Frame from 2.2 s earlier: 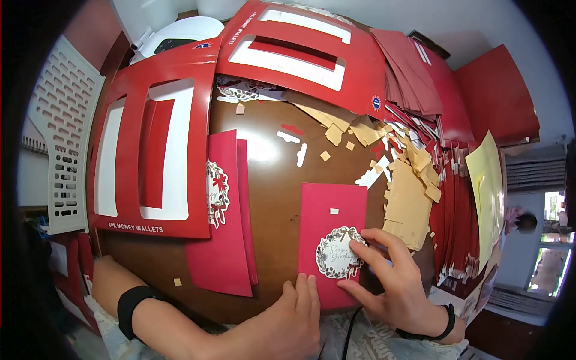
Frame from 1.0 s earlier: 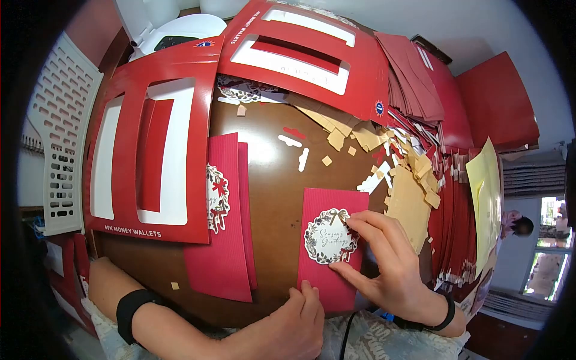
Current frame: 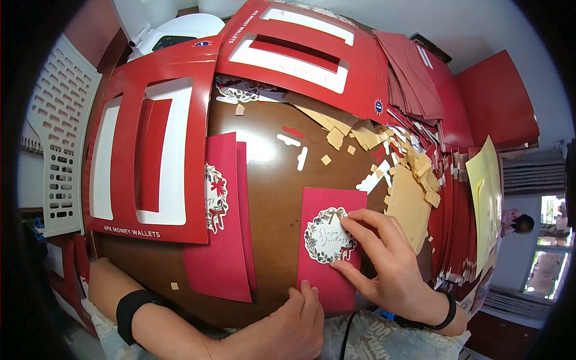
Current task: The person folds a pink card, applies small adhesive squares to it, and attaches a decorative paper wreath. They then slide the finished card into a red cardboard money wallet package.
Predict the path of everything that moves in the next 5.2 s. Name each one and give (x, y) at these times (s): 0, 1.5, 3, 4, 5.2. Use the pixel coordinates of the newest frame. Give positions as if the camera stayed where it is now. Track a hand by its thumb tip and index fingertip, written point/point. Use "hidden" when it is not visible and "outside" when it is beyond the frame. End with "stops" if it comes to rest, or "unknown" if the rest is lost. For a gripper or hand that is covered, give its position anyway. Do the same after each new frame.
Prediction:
pink card: (332, 249) (332, 249) (332, 249) (383, 246) (381, 223)
white paper wreath: (330, 236) (332, 238) (341, 247) (399, 254) hidden
stack of pink wreath cards: (221, 218) (221, 218) (221, 218) (248, 210) (315, 199)
left hand: (295, 334)/(304, 301) (291, 329)/(301, 301) (285, 326)/(290, 309) (273, 276)/(248, 253) (293, 260)/(313, 200)
right hand: (340, 265)/(346, 223) (358, 252)/(340, 217) (364, 290)/(380, 254) (413, 304)/(429, 292) (396, 301)/(421, 276)

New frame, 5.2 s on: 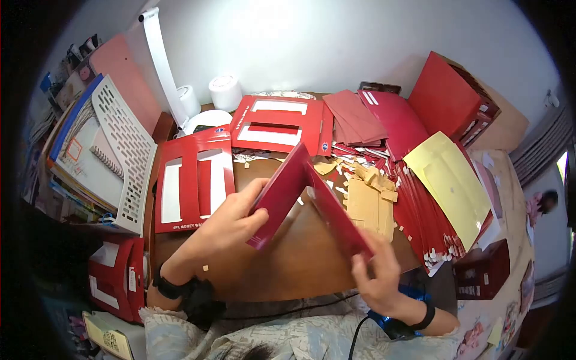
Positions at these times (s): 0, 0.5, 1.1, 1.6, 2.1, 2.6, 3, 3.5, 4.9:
pink card: (337, 214) (308, 227) (304, 241) (304, 248) (308, 249) (309, 267) (310, 280) (302, 281) (298, 263)
white paper wreath: hidden (318, 224) (318, 242) (312, 250) hidden hidden hidden hidden hidden
stack of pink wreath cards: (281, 195) (298, 210) (305, 230) (304, 238) (304, 243) (304, 251) (305, 256) (302, 254) (303, 245)
left hand: (261, 209)/(272, 188) (286, 250)/(293, 212) (273, 249)/(295, 223) (274, 257)/(291, 232) (275, 248)/(281, 235) (274, 262)/(279, 242) (265, 263)/(288, 233) (265, 262)/(289, 230) (272, 255)/(287, 232)
right hand: (353, 259)/(356, 229) (298, 285)/(289, 259) (322, 250)/(343, 196) (312, 253)/(332, 200) (315, 256)/(314, 240) (317, 262)/(319, 229) (321, 264)/(336, 248) (322, 260)/(337, 247) (317, 264)/(320, 228)

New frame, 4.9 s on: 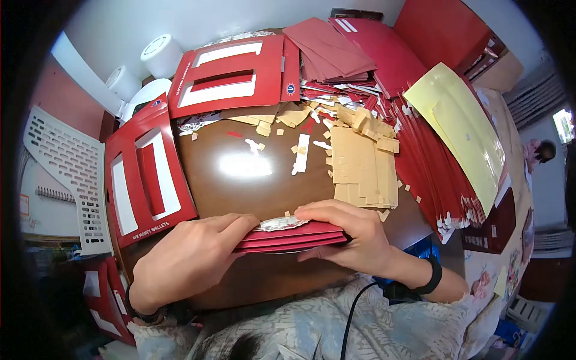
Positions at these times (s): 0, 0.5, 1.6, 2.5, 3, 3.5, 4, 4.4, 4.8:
pink card: (281, 249) (282, 266) (278, 241) (275, 236) (262, 245) (264, 245) (265, 244) (264, 246) (273, 245)
white paper wreath: hidden hidden (288, 243) (284, 237) (275, 244) (276, 245) (278, 246) (276, 248) (283, 248)
stack of pink wreath cards: (279, 234) (279, 241) (275, 227) (269, 210) (261, 212) (264, 215) (266, 215) (264, 217) (273, 217)
dull red envelopes: (330, 49) (330, 49) (330, 49) (330, 49) (330, 49) (328, 45) (327, 48) (326, 73) (323, 78)
left hand: (239, 257)/(252, 222) (233, 272)/(256, 226) (235, 257)/(250, 208) (218, 249)/(239, 228) (216, 243)/(237, 226) (219, 247)/(241, 231) (221, 249)/(238, 233) (220, 250)/(237, 233) (223, 254)/(244, 234)
right hand: (301, 258)/(297, 212) (308, 254)/(299, 206) (300, 243)/(294, 201) (304, 242)/(301, 183) (356, 86)/(345, 65) (358, 56)/(350, 52) (345, 77)/(348, 78) (365, 121)/(354, 103) (338, 108)/(343, 84)

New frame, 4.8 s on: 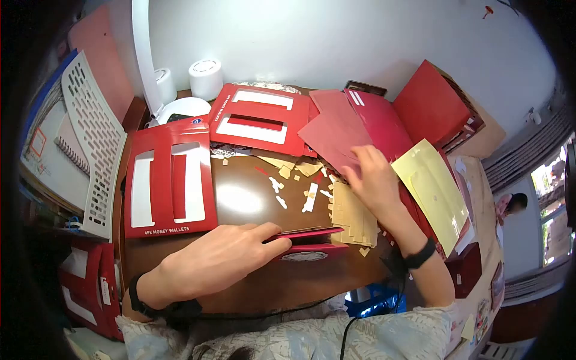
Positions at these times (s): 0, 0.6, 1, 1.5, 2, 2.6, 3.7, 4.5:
pink card: (297, 254) (296, 253) (297, 255) (296, 256) (293, 256) (287, 263) (305, 249) (311, 222)
white paper wreath: (304, 256) (304, 256) (305, 257) (304, 258) (301, 258) (300, 264) hidden (336, 233)
dull red envelopes: (334, 142) (386, 119) (366, 200) (370, 204) (409, 228) (347, 241) (315, 242) hidden
left hand: (253, 258)/(276, 244) (250, 261)/(278, 243) (254, 259)/(273, 247) (254, 258)/(275, 244) (248, 264)/(276, 241) (258, 251)/(271, 236) (271, 248)/(285, 225) (295, 254)/(306, 234)
right hand: (344, 169)/(352, 152) (391, 136)/(406, 121) (372, 209)/(383, 187) (397, 219)/(399, 204) (430, 228)/(434, 225) (360, 248)/(360, 238) (320, 253)/(322, 230) (342, 239)/(347, 209)

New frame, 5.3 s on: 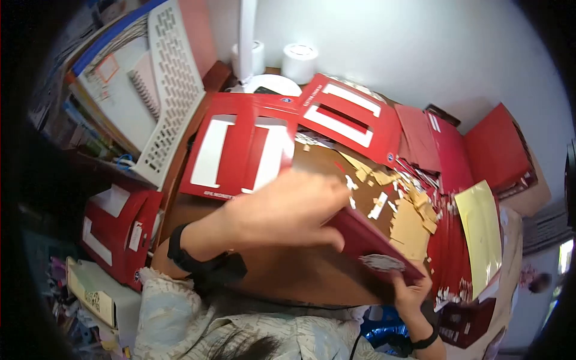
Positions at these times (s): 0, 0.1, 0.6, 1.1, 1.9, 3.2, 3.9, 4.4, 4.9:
pink card: (371, 247) (386, 237) (430, 222) (424, 238) (415, 245) (409, 235) (380, 223) (372, 220) (378, 218)
white paper wreath: (383, 263) (401, 255) (442, 243) (435, 256) (421, 259) (421, 245) (400, 239) stops
red money wallet package: (241, 148) (241, 148) (255, 161) (328, 211) (341, 215) (346, 215) (356, 224) stops
left hand: (333, 241)/(332, 205) (299, 161)/(284, 134) (260, 157)/(250, 140) (312, 218)/(330, 199) (327, 238)/(350, 219) (335, 146)/(335, 140) (355, 163)/(354, 148) (355, 161)/(358, 149) (366, 191)/(363, 149)
right hand: (388, 272)/(395, 260) (404, 264)/(411, 253) (441, 252)/(454, 233) (437, 265)/(454, 246) (425, 265)/(433, 247) (425, 250)/(427, 231) (413, 248)/(415, 227) (416, 255)/(411, 232) (408, 255)/(408, 230)

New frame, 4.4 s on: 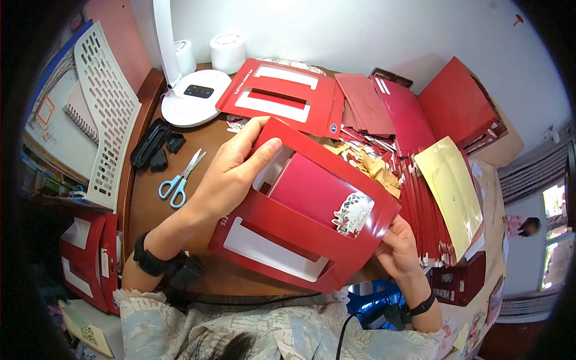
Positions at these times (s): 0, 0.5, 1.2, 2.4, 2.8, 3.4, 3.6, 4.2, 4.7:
pink card: (322, 198) (322, 196) (328, 198) (326, 202) (326, 204) (327, 206) (327, 207) stops
white paper wreath: (355, 213) (352, 213) (358, 212) (359, 217) (358, 218) (359, 220) (360, 222) (363, 224) (363, 227)
red money wallet package: (301, 207) (303, 207) (312, 212) (310, 208) (310, 209) (311, 210) (312, 211) (315, 213) (316, 215)
left hand: (276, 139)/(283, 126) (294, 169)/(285, 125) (285, 169)/(285, 126) (280, 176)/(280, 121) (279, 180)/(283, 125) (278, 182)/(285, 126) (278, 186)/(286, 127) (279, 188)/(285, 128) (286, 188)/(287, 130)
right hand: (378, 228)/(368, 203) (370, 228)/(365, 201) (396, 223)/(372, 203) (390, 254)/(355, 194) (405, 253)/(367, 189) (405, 250)/(369, 186) (408, 251)/(371, 190) (408, 249)/(377, 192) (408, 254)/(374, 193)

